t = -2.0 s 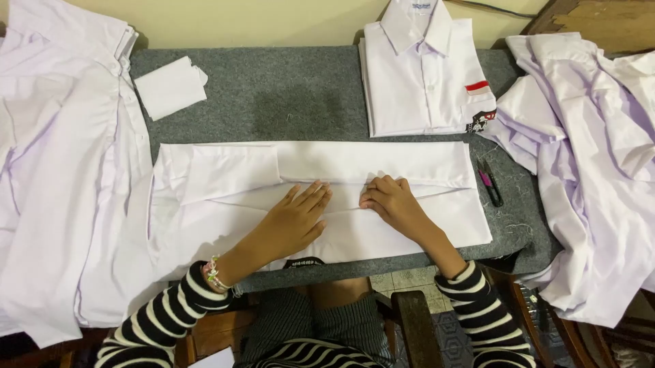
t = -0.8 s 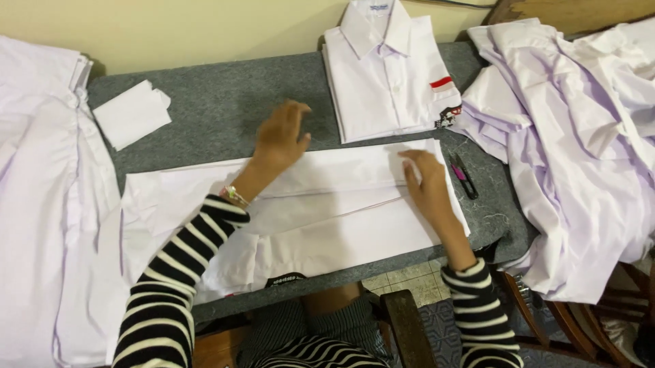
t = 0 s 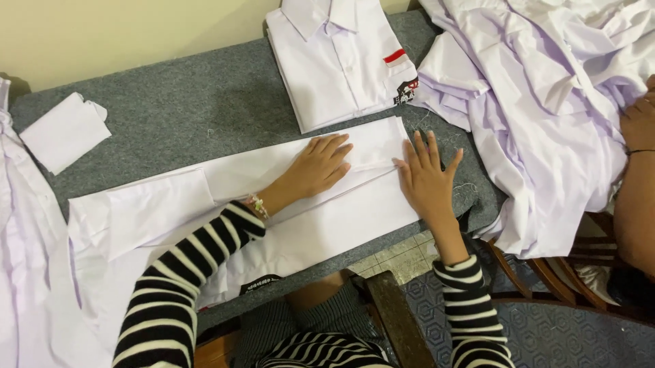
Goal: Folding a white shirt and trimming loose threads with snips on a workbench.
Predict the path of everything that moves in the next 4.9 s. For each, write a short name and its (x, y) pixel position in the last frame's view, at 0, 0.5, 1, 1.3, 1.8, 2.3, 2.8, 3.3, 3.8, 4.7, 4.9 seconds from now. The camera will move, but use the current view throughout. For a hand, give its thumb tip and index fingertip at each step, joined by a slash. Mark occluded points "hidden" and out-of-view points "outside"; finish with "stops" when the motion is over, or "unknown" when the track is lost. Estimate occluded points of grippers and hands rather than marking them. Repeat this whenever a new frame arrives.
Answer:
white collared shirt with pocket emblem: (251, 225) (252, 224) (251, 224) (247, 223) (237, 226) (229, 225) stops
left hand: (348, 167)/(352, 148) (375, 129)/(395, 130) (379, 120)/(399, 125) (367, 136)/(388, 131) (314, 131)/(317, 137) (295, 146)/(306, 153) (310, 184)/(325, 181) (303, 203)/(320, 199) (319, 179)/(309, 167) (307, 187)/(302, 191) (310, 195)/(310, 193)
right hand: (397, 161)/(406, 143) (415, 212)/(442, 201) (417, 207)/(434, 200) (410, 212)/(420, 200) (358, 228)/(356, 211) (335, 239)/(326, 218) (342, 238)/(324, 219) (323, 251)/(306, 226) (322, 255)/(311, 234) (333, 195)/(332, 193) (334, 193)/(328, 189)

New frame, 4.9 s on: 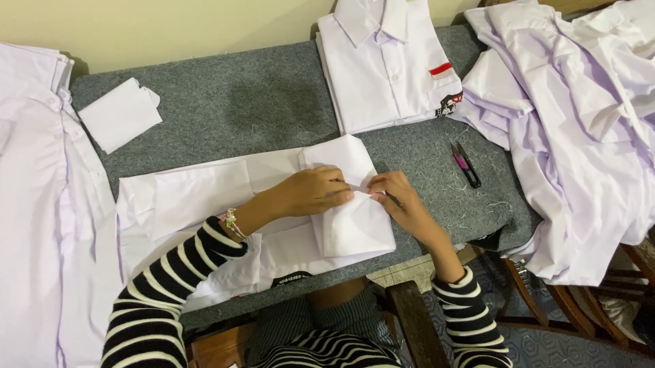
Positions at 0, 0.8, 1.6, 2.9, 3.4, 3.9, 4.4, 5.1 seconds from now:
left hand: (349, 196)/(347, 194) (328, 202)/(321, 206) (363, 139)/(349, 147) (377, 137)/(376, 139) (357, 151)/(352, 141) (382, 177)/(385, 146) (380, 190)/(389, 161) (379, 186)/(379, 152)
right hand: (372, 196)/(367, 192) (382, 191)/(384, 185) (374, 252)/(367, 232) (381, 236)/(363, 219) (384, 240)/(372, 218) (405, 237)/(385, 213) (385, 224)/(381, 197) (367, 223)/(380, 193)

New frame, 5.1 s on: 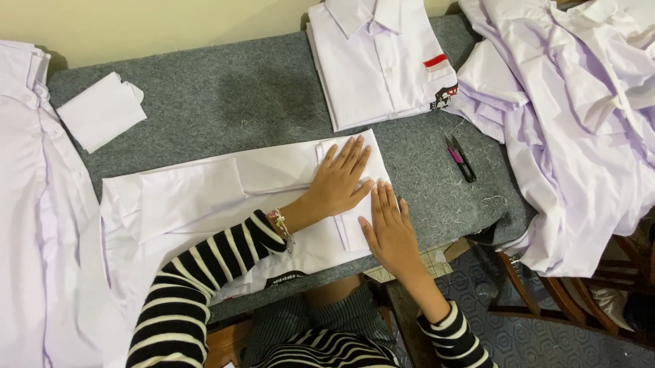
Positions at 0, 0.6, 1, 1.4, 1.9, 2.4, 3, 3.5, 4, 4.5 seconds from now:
left hand: (371, 183)/(371, 148) (371, 186)/(368, 151) (373, 192)/(369, 152) (371, 195)/(372, 154) (376, 204)/(368, 162) (376, 200)/(366, 166) (378, 201)/(370, 152) (379, 201)/(370, 155) (366, 186)/(372, 154) (366, 187)/(372, 153)
right hand: (360, 220)/(372, 190) (356, 240)/(366, 204) (356, 240)/(365, 205) (356, 242)/(364, 208) (321, 146)/(316, 143) (317, 149)/(315, 145) (373, 141)/(367, 135) (370, 157)/(366, 141) (353, 199)/(366, 168) (338, 244)/(364, 186)

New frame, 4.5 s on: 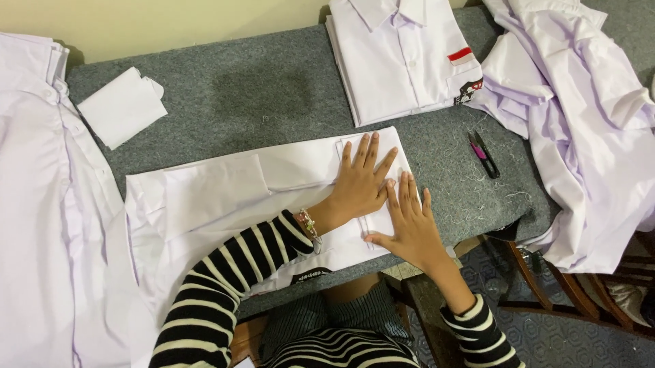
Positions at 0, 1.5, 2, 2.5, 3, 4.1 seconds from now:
right hand: (362, 240)/(389, 182) (390, 127)/(388, 130) (391, 132)/(393, 125) (379, 135)/(375, 136) (385, 135)/(381, 131) (392, 126)/(400, 123)

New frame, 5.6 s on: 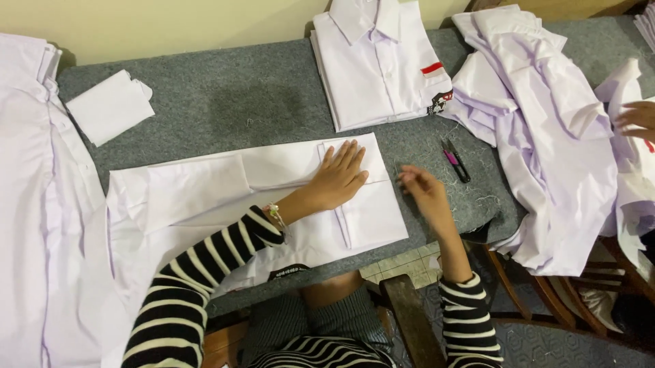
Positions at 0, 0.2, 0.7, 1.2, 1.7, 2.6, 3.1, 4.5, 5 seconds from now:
white collared shirt with pocket emblem: (256, 212) (257, 210) (259, 215) (263, 219) (255, 227) (186, 215) (187, 224) (187, 232) (194, 231)
left hand: (367, 174)/(364, 150) (376, 185)/(374, 158) (379, 201)/(377, 169) (383, 189)/(374, 162) (363, 179)/(364, 150) (143, 226)/(137, 185) (109, 242)/(104, 214) (116, 313)/(115, 298) (130, 315)/(134, 313)
right hand: (405, 178)/(402, 168) (386, 187)/(388, 178) (389, 180)/(387, 184) (398, 180)/(379, 175) (347, 178)/(340, 146) (146, 236)/(136, 187) (129, 246)/(124, 210) (127, 264)/(124, 228) (151, 237)/(134, 222)

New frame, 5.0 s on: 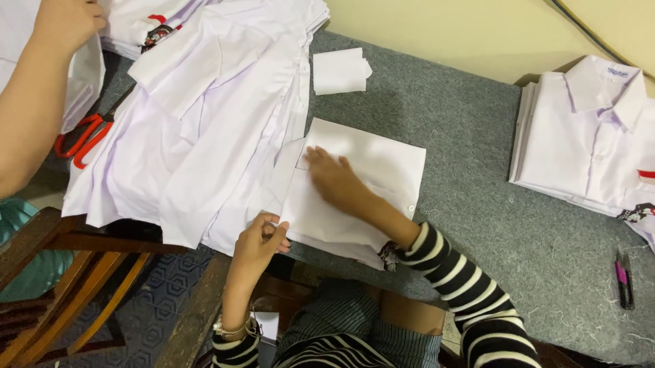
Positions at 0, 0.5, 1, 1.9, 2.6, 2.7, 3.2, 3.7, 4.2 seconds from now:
white collared shirt with pocket emblem: (350, 192) (345, 195) (396, 199) (466, 233) (469, 233) (468, 234) (455, 230) stops
left hand: (286, 225)/(282, 225) (286, 223)/(280, 227) (317, 174)/(313, 167) (427, 159)/(422, 149) (416, 250)/(405, 244) (411, 252)/(405, 247) (385, 263)/(374, 236) (381, 266)/(374, 250) (390, 264)/(378, 241)
right hand: (314, 178)/(307, 160) (346, 151)/(368, 137) (429, 166)/(427, 175) (521, 239)/(522, 255) (441, 196)/(436, 170) (441, 176)/(441, 154) (415, 157)/(421, 162) (412, 159)/(414, 163) (420, 154)/(428, 158)

